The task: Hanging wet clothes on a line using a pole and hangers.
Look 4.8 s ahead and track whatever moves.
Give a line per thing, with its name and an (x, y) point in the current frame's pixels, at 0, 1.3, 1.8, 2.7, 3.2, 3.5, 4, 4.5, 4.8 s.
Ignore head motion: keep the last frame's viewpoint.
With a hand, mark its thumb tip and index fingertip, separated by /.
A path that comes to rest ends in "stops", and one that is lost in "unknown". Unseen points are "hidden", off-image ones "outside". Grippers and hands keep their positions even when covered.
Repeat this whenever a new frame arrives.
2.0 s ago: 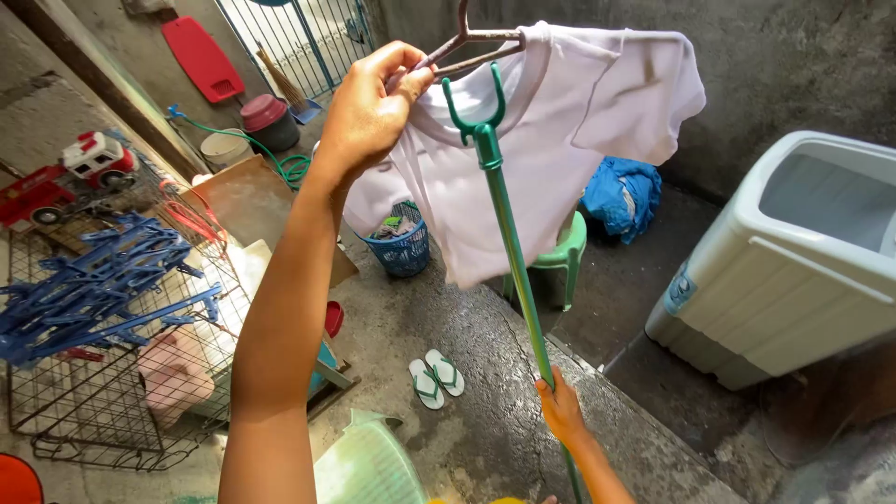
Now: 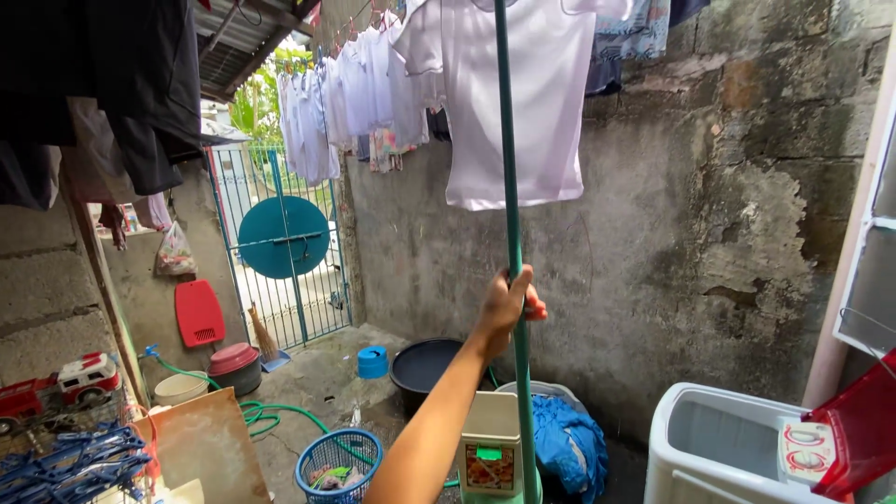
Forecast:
white T-shirt on a hanger: (512, 95) outside outside outside outside outside outside outside outside
green forked clothes pole: (514, 245) (527, 222) (520, 221) (504, 144) (497, 143) (491, 143) (467, 135) (466, 146) (473, 177)
left hand: (528, 267)/(531, 281) (569, 418)/(560, 402) (548, 375)/(552, 361) (538, 234)/(508, 212) (527, 211)/(507, 196) (512, 203)/(510, 207) (480, 193)/(481, 203) (477, 212)/(478, 221) (483, 241)/(483, 245)

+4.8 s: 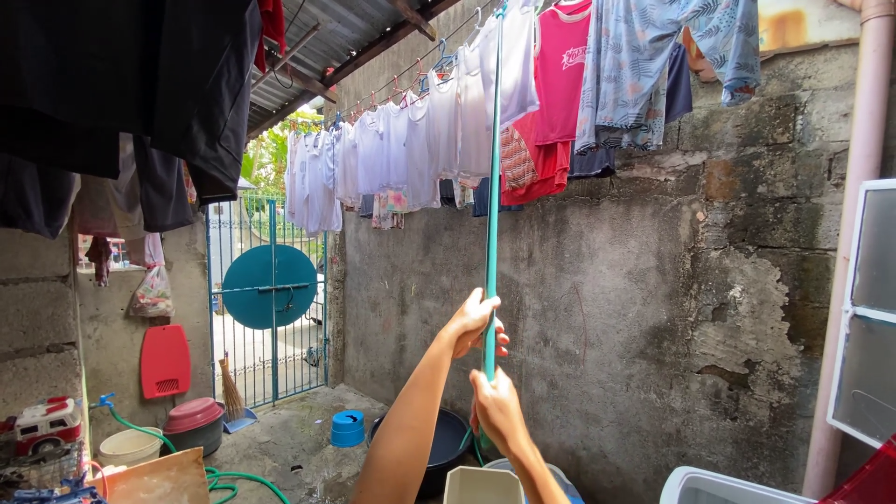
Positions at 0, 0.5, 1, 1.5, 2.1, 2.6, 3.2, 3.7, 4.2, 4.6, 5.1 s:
green forked clothes pole: (493, 235) (470, 321) outside outside outside outside outside outside hidden hidden hidden
small white garment: hidden hidden hidden hidden hidden hidden hidden hidden (473, 473) outside outside
left hand: (496, 296)/(495, 300) (487, 304)/(483, 312) outside outside outside outside outside outside (470, 499)/(473, 491) (460, 496)/(465, 491) (461, 501)/(465, 494)
right hand: (472, 373)/(474, 389) outside outside outside outside outside outside outside outside/(494, 501) outside outside

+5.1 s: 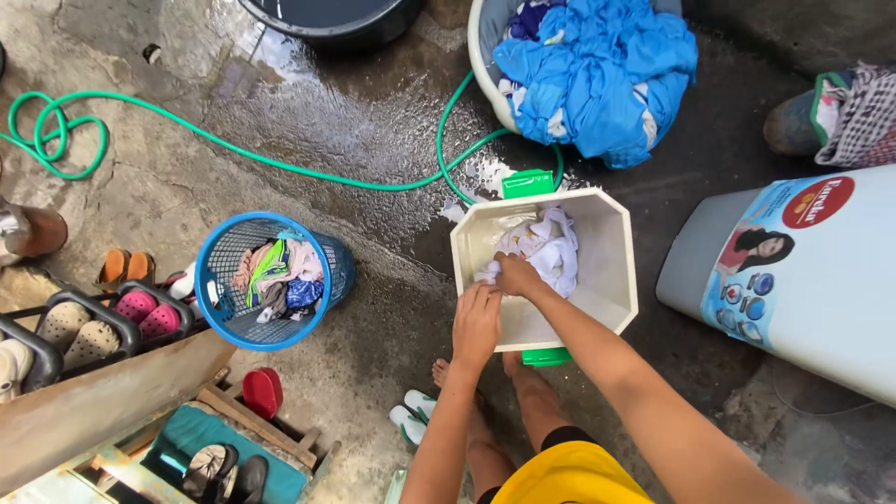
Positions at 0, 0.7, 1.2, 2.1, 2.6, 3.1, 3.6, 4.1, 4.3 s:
white and yellow underwear: (543, 245) (537, 230) (538, 225) (547, 323) (840, 422) (845, 455) outside outside outside
small white garment: (501, 266) (485, 250) (465, 260) (554, 285) (839, 443) (769, 441) outside outside (882, 498)
left hand: (497, 309)/(500, 291) (482, 273)/(470, 253) (483, 281)/(460, 265) (577, 333)/(521, 273) (772, 430)/(781, 374) (815, 456)/(849, 443) outside outside outside
right hand: (501, 279)/(497, 257) (519, 236)/(517, 223) (515, 246)/(507, 234) (552, 315)/(560, 294) (730, 366)/(668, 319) outside/(847, 375) outside/(869, 383) outside/(831, 385) (849, 365)/(822, 361)

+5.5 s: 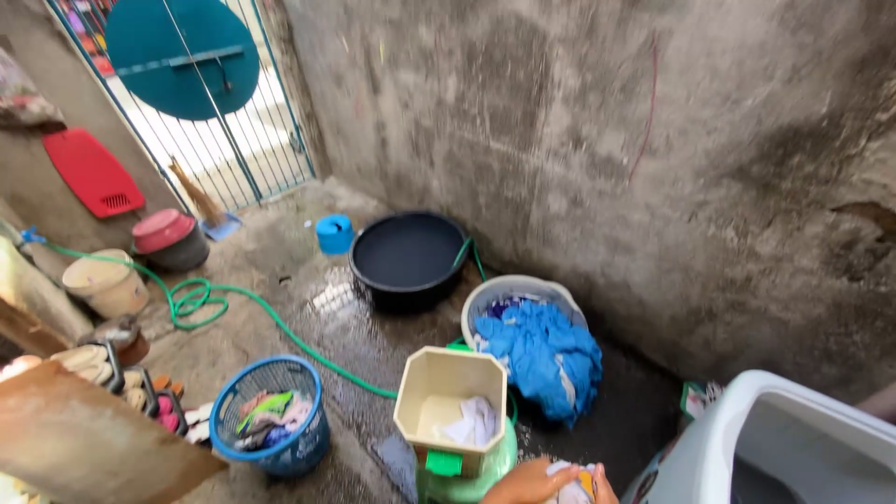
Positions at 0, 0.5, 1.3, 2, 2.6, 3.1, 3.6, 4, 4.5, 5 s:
white and yellow underwear: (577, 484) (572, 456) (516, 431) (508, 438) (503, 437) (502, 437) (505, 444) (506, 447) (509, 451) (515, 471)
small white garment: (559, 476) (520, 441) (453, 414) (440, 435) (432, 433) (422, 393) (416, 355) (422, 357) (420, 456) (419, 445)
left hand: (575, 468)/(547, 468) (502, 414)/(519, 415) (461, 413)/(453, 410) (431, 460)/(422, 436) (425, 448)/(417, 437) (428, 365)/(417, 366) (411, 328)/(400, 333) (410, 347)/(400, 354) (394, 485)/(382, 484) (479, 482)/(483, 456)
right hand: (600, 453)/(574, 456) (592, 437)/(593, 437) (522, 416)/(531, 420) (515, 424)/(526, 432) (509, 422)/(521, 432) (509, 424)/(520, 435) (512, 430)/(524, 440) (513, 434)/(525, 444) (517, 438)/(528, 448) (527, 457)/(535, 461)

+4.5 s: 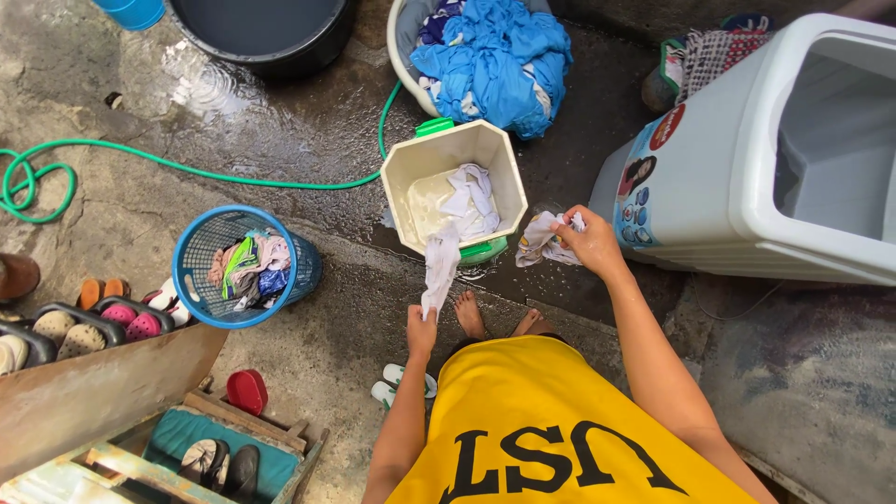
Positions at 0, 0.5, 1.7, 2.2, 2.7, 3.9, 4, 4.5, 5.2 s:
white and yellow underwear: (547, 239) (565, 260) (751, 363) (824, 429) (883, 440) outside outside outside outside
left hand: (432, 303)/(421, 307) (520, 273)/(512, 247) (720, 345)/(734, 316) (804, 405)/(840, 401) (879, 428)/outside outside outside outside outside
right hand: (552, 224)/(565, 227) (598, 261)/(604, 258) (795, 379)/(810, 352) outside outside outside outside outside outside

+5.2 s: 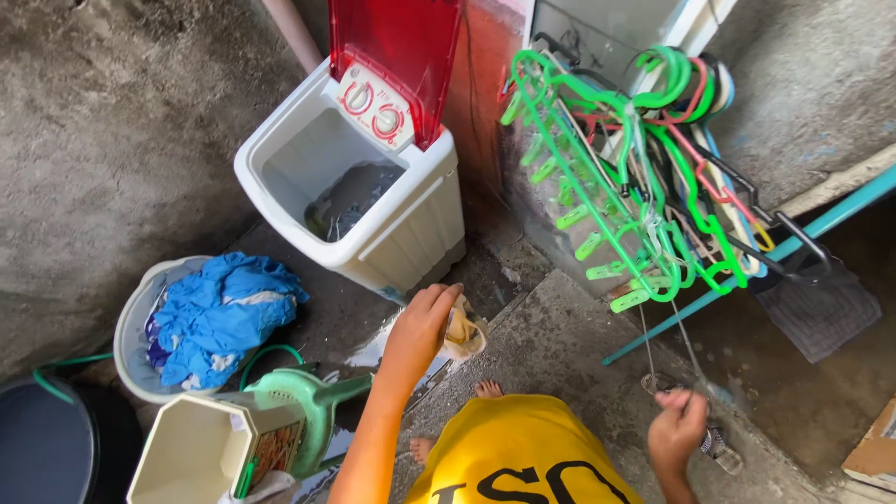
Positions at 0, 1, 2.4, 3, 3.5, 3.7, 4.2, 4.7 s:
white and yellow underwear: (462, 332) (459, 341) (455, 356) (464, 350) (489, 365) (508, 362) stops
gray wire hanger: (668, 336) (711, 287) hidden (559, 172) (581, 180) stops
light blue hanger: (720, 168) (720, 168) (720, 168) (720, 168) (720, 168) (720, 168) (769, 157) (762, 142)
left hand: (447, 319)/(459, 291) (440, 324)/(448, 307) (444, 336)/(452, 322) (441, 337)/(448, 326) (483, 341)/(494, 328) (494, 342)/(505, 330) (487, 340)/(497, 328) (481, 339)/(493, 328)
right hand: (675, 397)/(672, 399) (724, 318)/(734, 257) unknown

